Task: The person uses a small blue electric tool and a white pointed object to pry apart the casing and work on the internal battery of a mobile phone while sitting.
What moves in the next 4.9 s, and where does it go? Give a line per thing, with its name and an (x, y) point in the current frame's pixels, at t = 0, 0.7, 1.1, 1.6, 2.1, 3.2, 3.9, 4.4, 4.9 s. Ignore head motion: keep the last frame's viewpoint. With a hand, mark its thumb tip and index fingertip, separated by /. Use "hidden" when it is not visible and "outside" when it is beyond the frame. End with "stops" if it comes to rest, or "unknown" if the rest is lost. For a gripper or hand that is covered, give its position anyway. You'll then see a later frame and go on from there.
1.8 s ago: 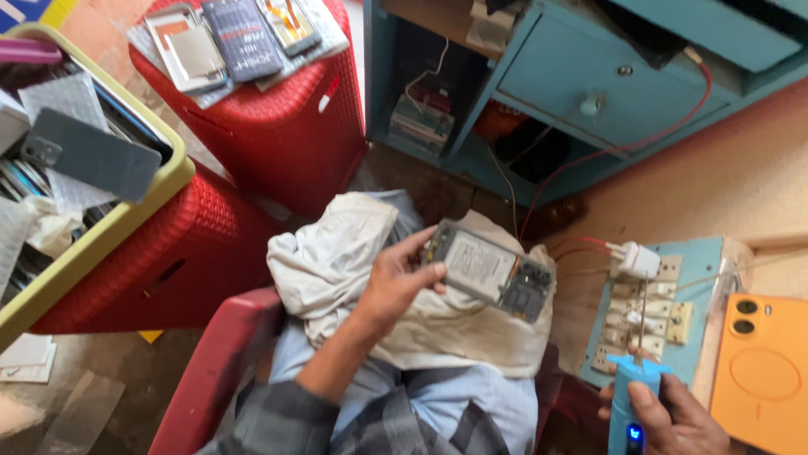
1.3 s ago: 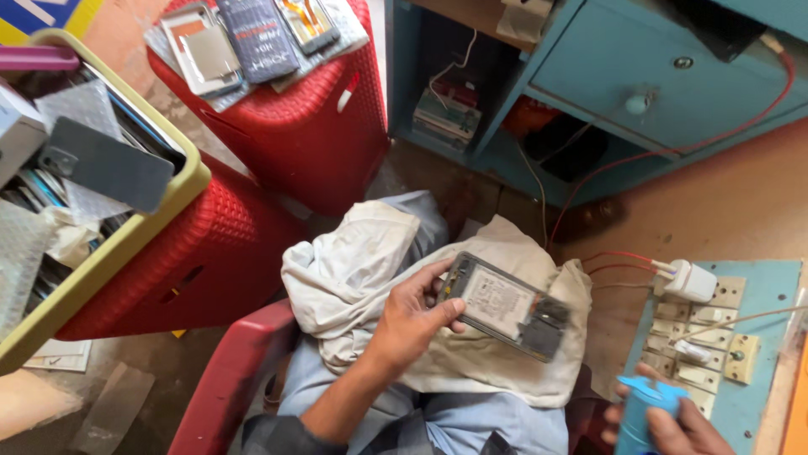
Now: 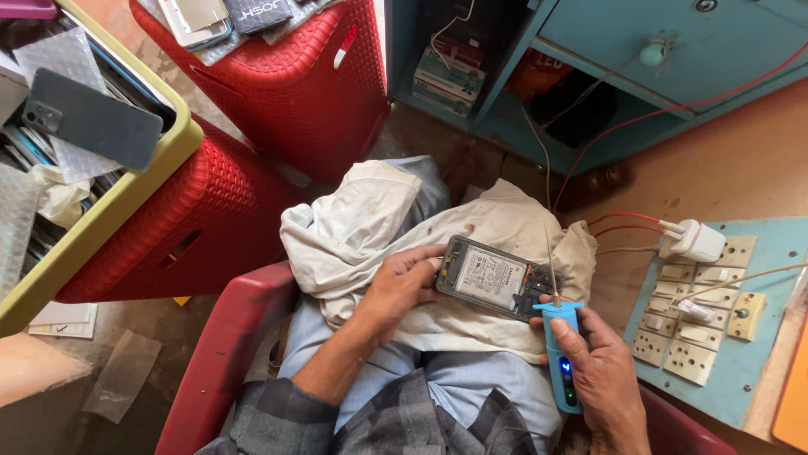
opened phone with exposed battery: (497, 281) (500, 282) (499, 283) (499, 283) (495, 277) (501, 316) (493, 308) stops
blue electric tool with metal rod: (563, 351) (565, 353) (565, 353) (565, 354) (580, 368) (571, 391) (541, 354) (517, 348) (511, 349)
left hand: (435, 260)/(454, 252) (433, 259)/(453, 251) (447, 299)/(455, 261) (433, 279)/(456, 257) (446, 259)/(453, 232) (476, 289)/(485, 266) (463, 273)/(471, 241) (462, 271)/(475, 258) (461, 273)/(474, 252)
right hand: (556, 322)/(548, 302) (558, 325)/(550, 306) (558, 324)/(549, 305) (557, 325)/(551, 304) (567, 348)/(563, 320) (589, 352)/(549, 331) (522, 350)/(541, 317) (500, 346)/(524, 306) (494, 345)/(523, 311)

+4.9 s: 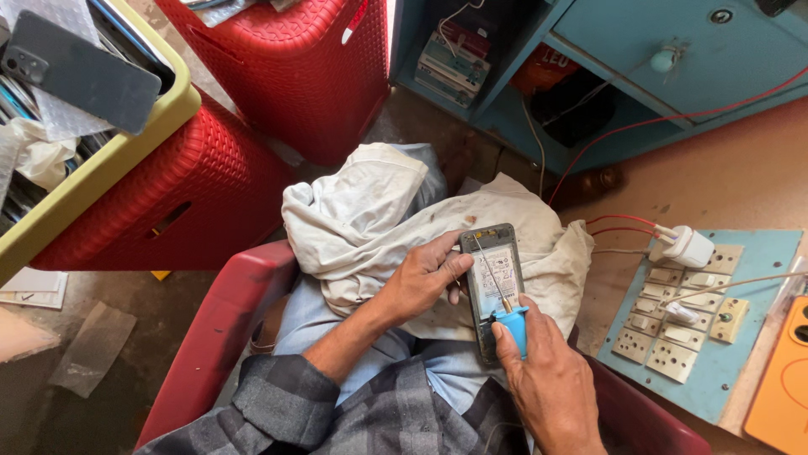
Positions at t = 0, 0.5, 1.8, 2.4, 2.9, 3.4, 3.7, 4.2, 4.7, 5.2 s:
opened phone with exposed battery: (495, 291) (493, 289) (502, 263) (496, 270) (495, 270) (495, 271) (496, 270) (496, 268) (502, 274) (497, 257)
blue electric tool with metal rod: (513, 334) (508, 335) (570, 377) (531, 340) (521, 338) (518, 337) (521, 336) (565, 333) (604, 340) (552, 348)
left hand: (470, 258)/(481, 238) (470, 260)/(480, 241) (481, 290)/(482, 250) (467, 280)/(474, 261) (465, 276)/(472, 261) (468, 278)/(473, 263) (468, 278)/(473, 262) (465, 279)/(469, 265) (471, 284)/(473, 264) (490, 250)/(484, 225)
right hand: (497, 329)/(526, 298) (492, 332)/(522, 300) (569, 349)/(564, 319) (518, 334)/(543, 306) (506, 336)/(533, 303) (499, 336)/(529, 302) (506, 334)/(534, 302) (551, 328)/(576, 305) (586, 330)/(613, 303) (544, 323)/(536, 303)

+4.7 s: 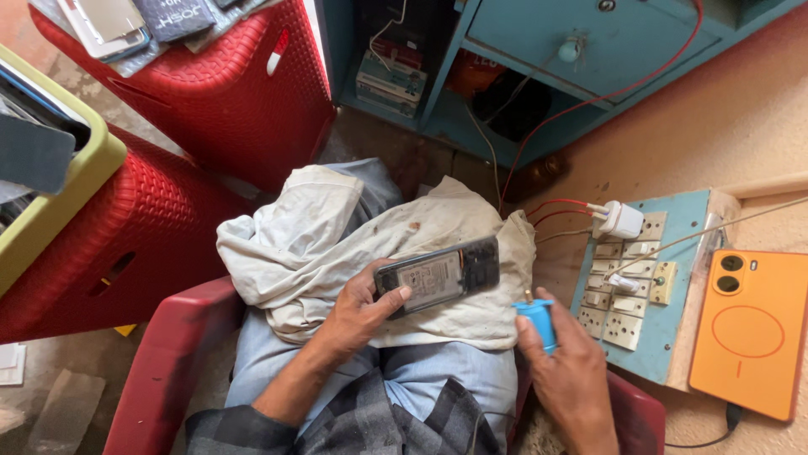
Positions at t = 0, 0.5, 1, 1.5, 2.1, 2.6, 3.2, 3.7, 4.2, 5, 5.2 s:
opened phone with exposed battery: (438, 277) (432, 261) (419, 216) (417, 215) (423, 219) (440, 221) stops
blue electric tool with metal rod: (539, 325) (497, 340) (498, 333) (488, 330) (505, 331) (491, 338) (482, 332) stops
left hand: (408, 291)/(412, 271) (422, 255)/(418, 231) (429, 229)/(416, 205) (425, 229)/(413, 207) (427, 235)/(422, 201) (433, 220)/(439, 184) (434, 220)/(440, 188) stops
right hand: (520, 318)/(544, 288) (485, 317)/(479, 300) (485, 326)/(501, 303) (475, 326)/(493, 304) (488, 328)/(507, 299) (476, 339)/(491, 307) (466, 333)/(485, 301) (467, 331)/(485, 299) (465, 333)/(486, 300) stops

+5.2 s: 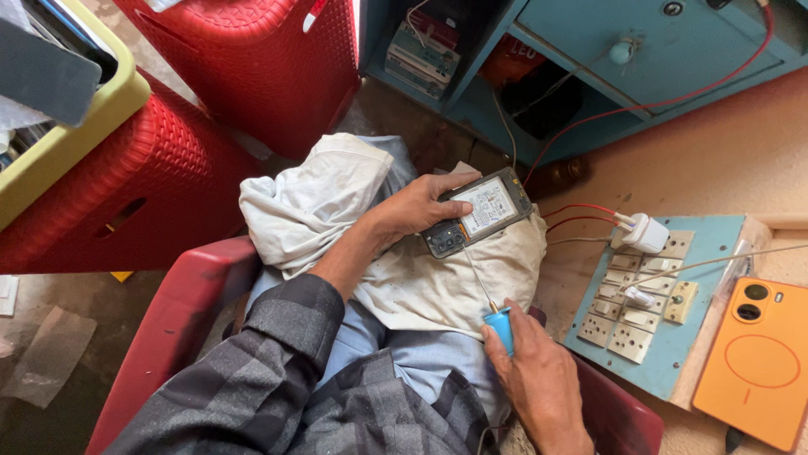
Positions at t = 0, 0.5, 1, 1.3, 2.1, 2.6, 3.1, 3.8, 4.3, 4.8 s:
blue electric tool with metal rod: (501, 330) (502, 331) (498, 334) (502, 333) (489, 338) (488, 344) (514, 329) (508, 329) stops
right hand: (486, 332)/(510, 301) (488, 333)/(512, 304) (484, 336)/(506, 303) (488, 334)/(513, 305) (475, 341)/(498, 308) (475, 348)/(493, 310) (500, 329)/(524, 301) (494, 329)/(518, 300) stops

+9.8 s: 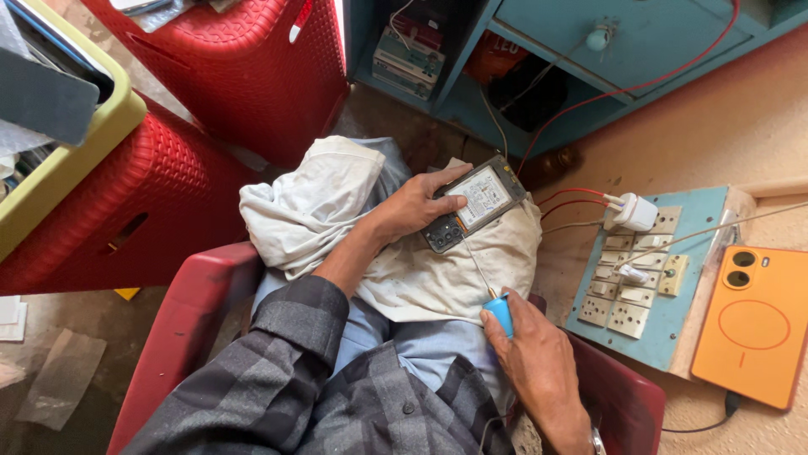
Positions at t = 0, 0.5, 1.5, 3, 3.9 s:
blue electric tool with metal rod: (500, 317) (496, 321) (494, 322) (501, 318) (560, 370)
right hand: (485, 315)/(506, 292) (480, 320)/(503, 295) (480, 323)/(500, 296) (487, 322)/(509, 296) (574, 339)/(561, 308)

